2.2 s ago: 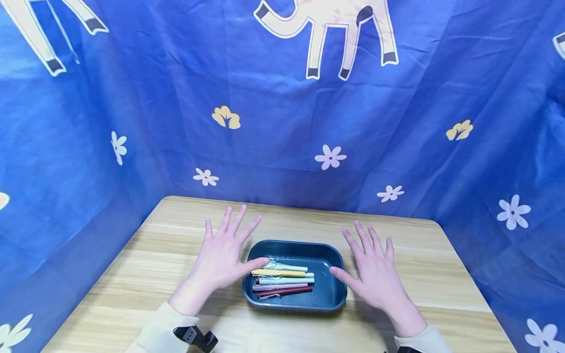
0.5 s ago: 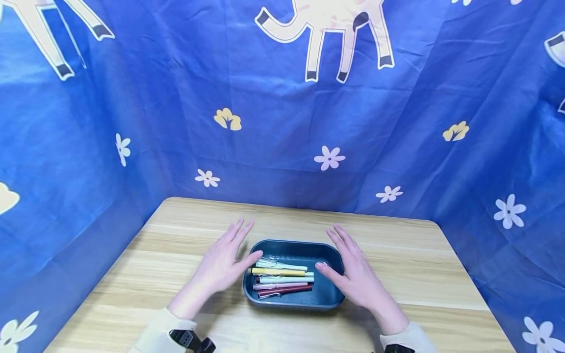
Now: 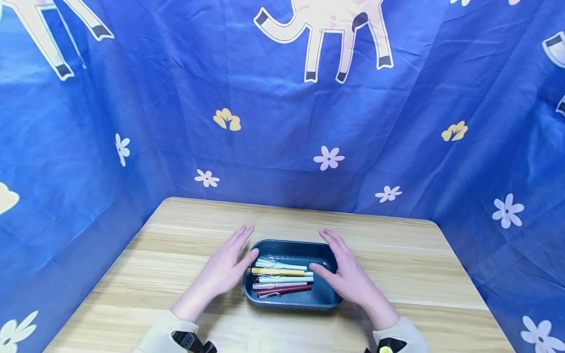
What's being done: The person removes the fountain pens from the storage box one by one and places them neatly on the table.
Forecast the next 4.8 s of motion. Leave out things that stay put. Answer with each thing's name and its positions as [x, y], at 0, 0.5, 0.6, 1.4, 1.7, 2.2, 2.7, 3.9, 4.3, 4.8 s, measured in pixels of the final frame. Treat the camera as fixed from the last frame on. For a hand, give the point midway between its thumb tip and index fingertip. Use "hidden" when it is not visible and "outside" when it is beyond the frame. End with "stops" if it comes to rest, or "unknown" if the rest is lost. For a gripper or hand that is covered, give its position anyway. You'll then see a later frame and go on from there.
right hand: [301, 249] [296, 249] [295, 249] [287, 253] [284, 253] [282, 259] [278, 263] [280, 262] [282, 258] [283, 256]

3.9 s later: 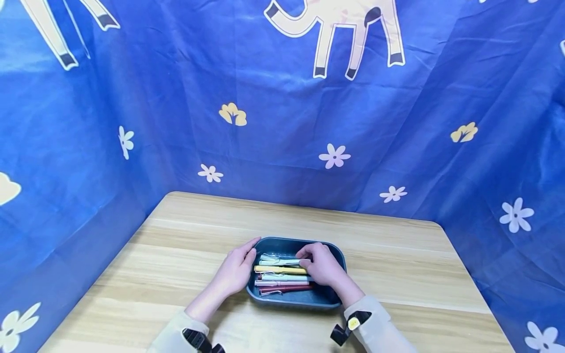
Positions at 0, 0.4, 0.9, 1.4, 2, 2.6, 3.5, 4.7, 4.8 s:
pale mint fountain pen: [288, 262] [288, 259] [290, 258] [292, 255] [295, 252] [301, 252] [320, 252] [360, 248] [365, 249]
right hand: [283, 261] [285, 257] [286, 255] [290, 254] [297, 251] [304, 252] [325, 252] [366, 249] [370, 250]

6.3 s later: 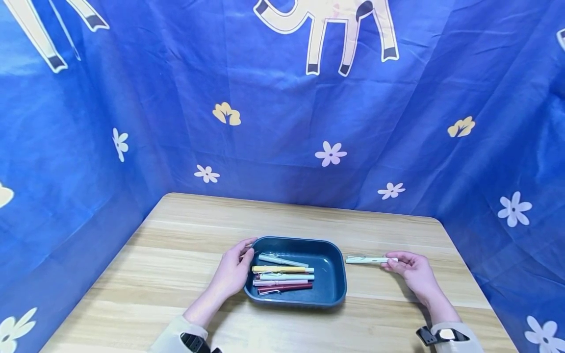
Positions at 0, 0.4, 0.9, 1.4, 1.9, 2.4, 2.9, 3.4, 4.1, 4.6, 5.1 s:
right hand: [374, 259] [374, 261] [373, 262] [372, 264] [372, 263] [372, 265] [370, 256] [362, 249] [345, 247] [328, 247] [315, 247]

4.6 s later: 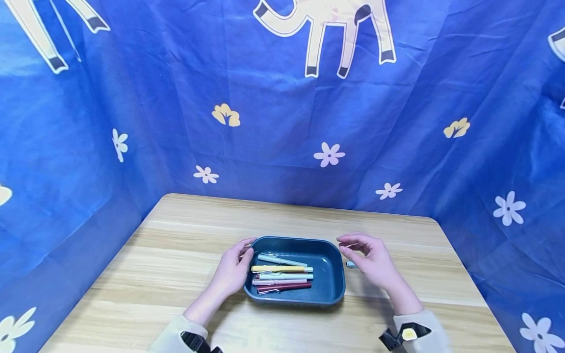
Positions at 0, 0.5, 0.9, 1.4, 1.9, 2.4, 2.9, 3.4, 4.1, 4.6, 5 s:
yellow fountain pen: [278, 269] [278, 269] [278, 269] [278, 269] [278, 269] [278, 269] [278, 268] [278, 264] [278, 260] [281, 257] [285, 255]
right hand: [327, 246] [314, 247] [305, 247] [294, 249] [283, 256] [278, 265] [276, 269] [276, 264] [275, 260] [277, 257] [284, 254]

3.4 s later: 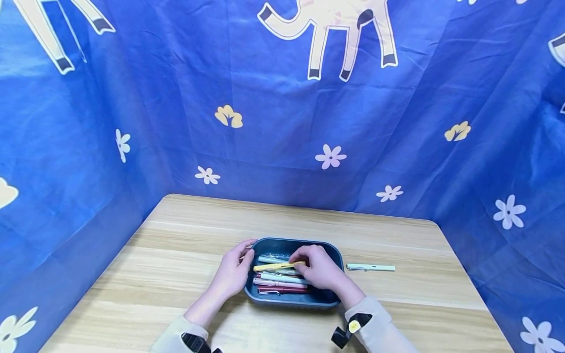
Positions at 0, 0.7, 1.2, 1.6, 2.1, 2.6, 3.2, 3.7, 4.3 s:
yellow fountain pen: [279, 266] [279, 261] [282, 259] [287, 257] [293, 253] [306, 252] [327, 250] [343, 249] [364, 253]
right hand: [277, 266] [276, 261] [279, 258] [285, 256] [293, 253] [308, 251] [330, 250] [348, 250] [368, 255]

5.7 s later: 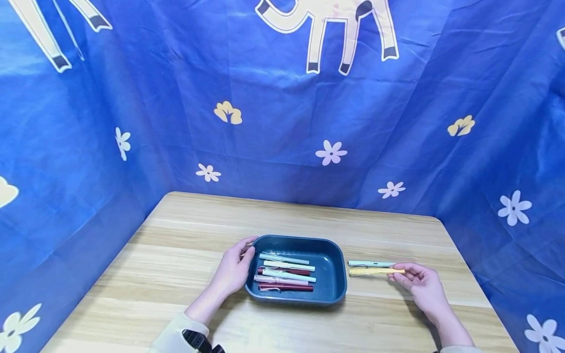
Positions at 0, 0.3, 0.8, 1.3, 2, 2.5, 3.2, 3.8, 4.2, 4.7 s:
right hand: [380, 273] [379, 274] [378, 276] [377, 276] [374, 274] [363, 265] [343, 253] [321, 249] [307, 249] [293, 252]

